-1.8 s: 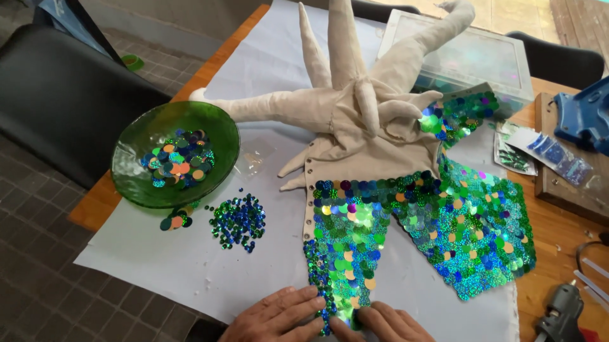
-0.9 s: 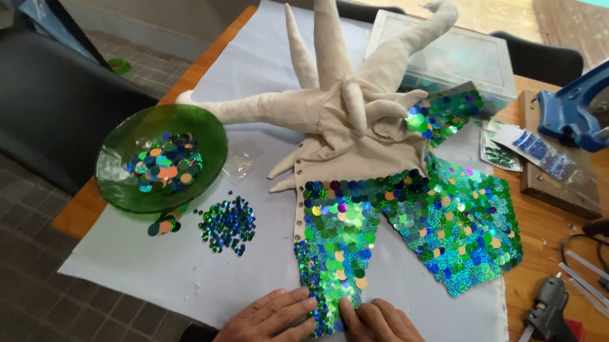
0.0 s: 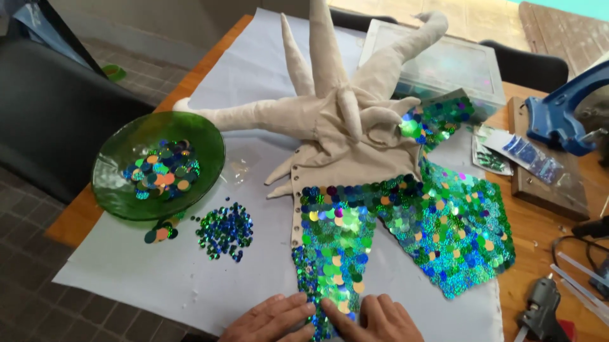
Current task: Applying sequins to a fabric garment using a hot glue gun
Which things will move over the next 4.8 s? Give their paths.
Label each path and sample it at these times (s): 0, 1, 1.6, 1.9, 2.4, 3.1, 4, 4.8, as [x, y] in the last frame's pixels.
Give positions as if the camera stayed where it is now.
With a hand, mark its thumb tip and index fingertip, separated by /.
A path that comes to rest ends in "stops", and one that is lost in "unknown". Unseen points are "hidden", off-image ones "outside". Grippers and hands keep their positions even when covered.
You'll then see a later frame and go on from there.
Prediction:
left hand: outside/[317, 326] outside/[316, 325] outside/[317, 322] outside/[313, 320] [306, 338]/[315, 317] [304, 327]/[318, 297] [334, 283]/[329, 258] [313, 290]/[321, 263]
right hand: [337, 326]/[325, 297] [334, 330]/[339, 294] [306, 313]/[330, 307] [333, 320]/[337, 306] [349, 321]/[371, 327] [338, 300]/[330, 247] [338, 241]/[338, 244] [463, 200]/[454, 209]

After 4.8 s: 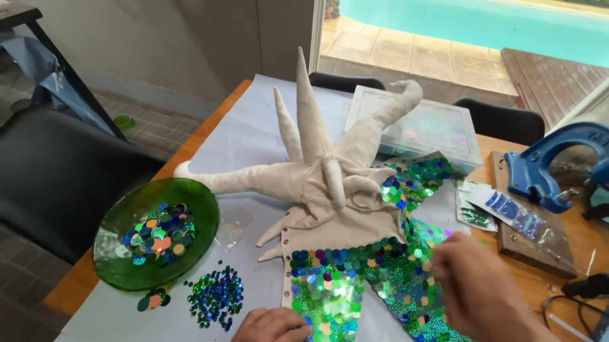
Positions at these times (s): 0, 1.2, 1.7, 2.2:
right hand: [444, 266]/[436, 275] [373, 315]/[372, 259] [332, 331]/[330, 318] [303, 332]/[291, 316]

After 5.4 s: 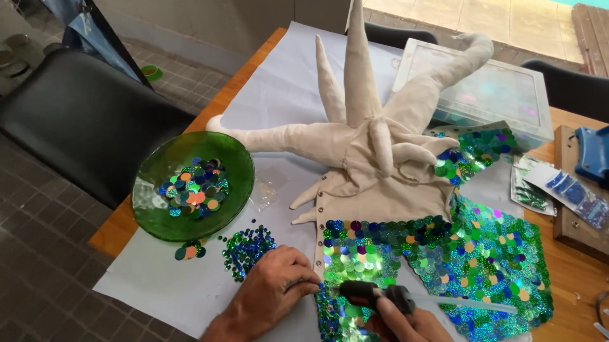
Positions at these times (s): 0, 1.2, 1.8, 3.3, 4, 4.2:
black hot glue gun: [379, 295] [361, 284] [362, 285] [361, 300] [349, 294] [367, 266]
left hand: [320, 287]/[320, 279] [320, 284]/[318, 277] [320, 283]/[319, 276] [316, 288]/[325, 281] [310, 285]/[322, 276] [299, 273]/[304, 268]
right hand: [377, 297]/[366, 327] [354, 288]/[359, 298] [355, 289]/[367, 307] [355, 333]/[341, 290] [346, 287]/[327, 292] [356, 301]/[350, 272]

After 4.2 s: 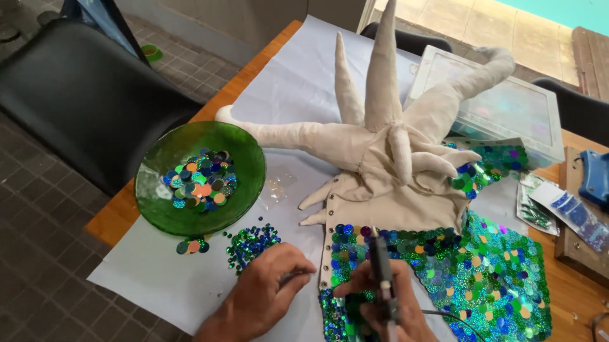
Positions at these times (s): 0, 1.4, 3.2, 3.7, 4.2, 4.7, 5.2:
black hot glue gun: [383, 274] [516, 319] hidden hidden hidden [508, 247] [471, 224]
left hand: [309, 275]/[314, 271] [315, 291]/[332, 282] [264, 271]/[262, 276] [265, 268]/[268, 259] [299, 244]/[299, 237] [341, 210]/[326, 211] [330, 221]/[322, 227]
right hand: [372, 310]/[362, 278] [489, 326]/[477, 328] unknown

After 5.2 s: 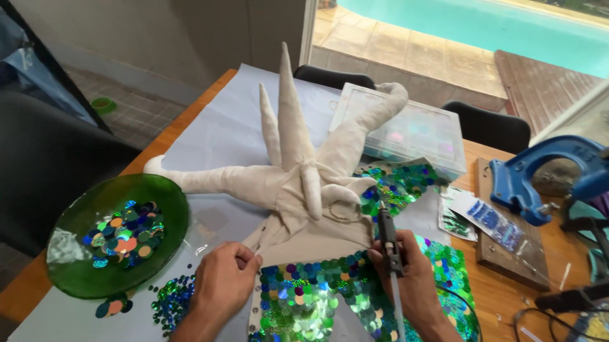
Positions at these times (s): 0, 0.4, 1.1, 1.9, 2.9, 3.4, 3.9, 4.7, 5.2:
black hot glue gun: [388, 241] [380, 246] [420, 265] [415, 284] [407, 285] [406, 283] [407, 285] [415, 290] [410, 288]
left hand: [259, 258]/[254, 265] [259, 268]/[253, 273] [255, 269]/[245, 252] [260, 280]/[242, 275] [262, 231]/[258, 231] [250, 233]/[240, 231] [256, 270]/[245, 254] [308, 287]/[316, 266] [309, 331]/[290, 263]
right hand: [370, 253]/[380, 241] [369, 261]/[378, 246] [397, 267]/[403, 254] [391, 274]/[397, 268] [387, 278]/[394, 269] stops

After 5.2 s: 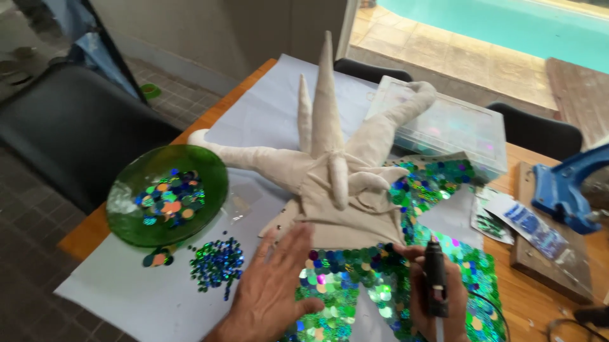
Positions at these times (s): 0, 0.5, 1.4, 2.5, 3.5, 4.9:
black hot glue gun: [436, 276] [448, 276] [456, 257] [429, 255] [433, 254] [316, 249]
horned cream fabric garment with green and blue sequins: [346, 229] [347, 228] [343, 228] [343, 228] [346, 223] [334, 225]
large dark green sequin: hidden hidden hidden [262, 231] hidden [278, 242]
left hand: [330, 307]/[317, 240] [299, 282]/[300, 277] [159, 212]/[161, 198] [287, 236]/[290, 232] [376, 228]/[376, 227] [274, 241]/[277, 240]
right hand: [416, 265]/[419, 259] [427, 259]/[430, 258] [426, 250]/[436, 250] [424, 258]/[410, 267] [436, 254]/[417, 275] [309, 251]/[312, 276]

